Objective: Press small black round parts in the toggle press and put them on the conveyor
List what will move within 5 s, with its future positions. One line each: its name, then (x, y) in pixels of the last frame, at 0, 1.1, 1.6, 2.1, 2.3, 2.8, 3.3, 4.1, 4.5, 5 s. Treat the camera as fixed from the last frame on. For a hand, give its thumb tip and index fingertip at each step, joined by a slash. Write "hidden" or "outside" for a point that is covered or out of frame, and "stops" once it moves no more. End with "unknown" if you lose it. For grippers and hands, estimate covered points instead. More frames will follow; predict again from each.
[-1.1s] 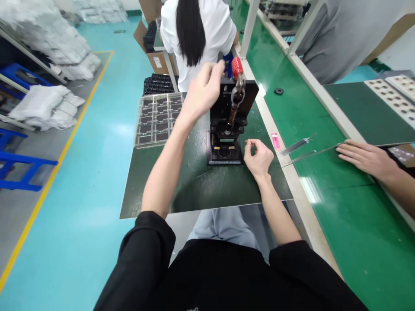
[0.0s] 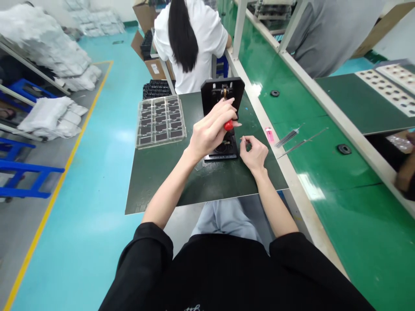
red-handled toggle press lever: (228, 125) (223, 66) stops
small black round part: hidden (309, 177) hidden hidden hidden (313, 136) (313, 136) (313, 136) hidden hidden
small black round part: (274, 93) (274, 93) (274, 93) (283, 103) (290, 118) (290, 177) (217, 173) stops
left hand: (234, 117)/(229, 113) (205, 140)/(207, 134) (205, 140)/(207, 134) (205, 141)/(208, 135) (206, 141)/(208, 135) (229, 172)/(232, 169) (220, 171)/(224, 170) (228, 186)/(228, 171) (229, 185)/(226, 170) (228, 185)/(224, 168)
right hand: (244, 139)/(241, 141) (302, 177)/(312, 174) (302, 122)/(311, 120) (281, 113)/(283, 111) (291, 130)/(293, 131) (291, 194)/(298, 194) (249, 162)/(240, 163) (226, 139)/(223, 147) (227, 140)/(225, 145) (225, 169)/(228, 176)

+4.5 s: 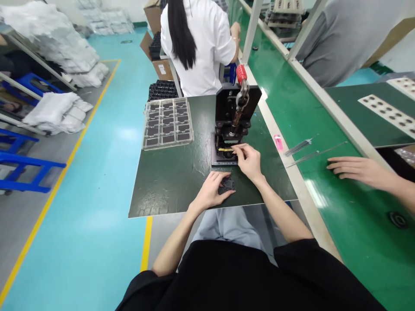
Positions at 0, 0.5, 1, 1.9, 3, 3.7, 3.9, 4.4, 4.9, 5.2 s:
thin white stick: hidden hidden hidden (240, 172) (239, 173) (264, 172) (272, 172) (242, 179) stops
right hand: (235, 146)/(232, 151) (232, 175)/(234, 182) (230, 177)/(230, 183) (244, 177)/(234, 166) (235, 176)/(235, 170) (237, 175)/(234, 180) (267, 173)/(264, 174) (233, 176)/(235, 180) stops

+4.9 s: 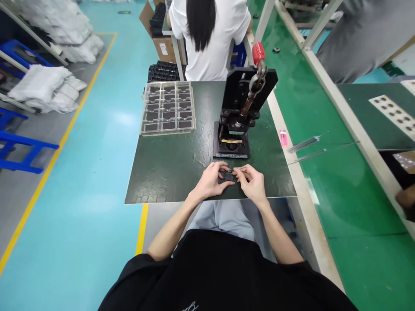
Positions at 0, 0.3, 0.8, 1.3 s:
small black round part: (228, 176) (229, 176) (229, 175) (229, 145)
thin white stick: (241, 170) (240, 172) (257, 163) hidden
left hand: (232, 184)/(228, 167) (233, 184)/(228, 168) (233, 183)/(226, 169) (232, 152)/(226, 138)
right hand: (235, 169)/(234, 172) (235, 170)/(235, 175) (251, 163)/(249, 167) (264, 173)/(258, 171)

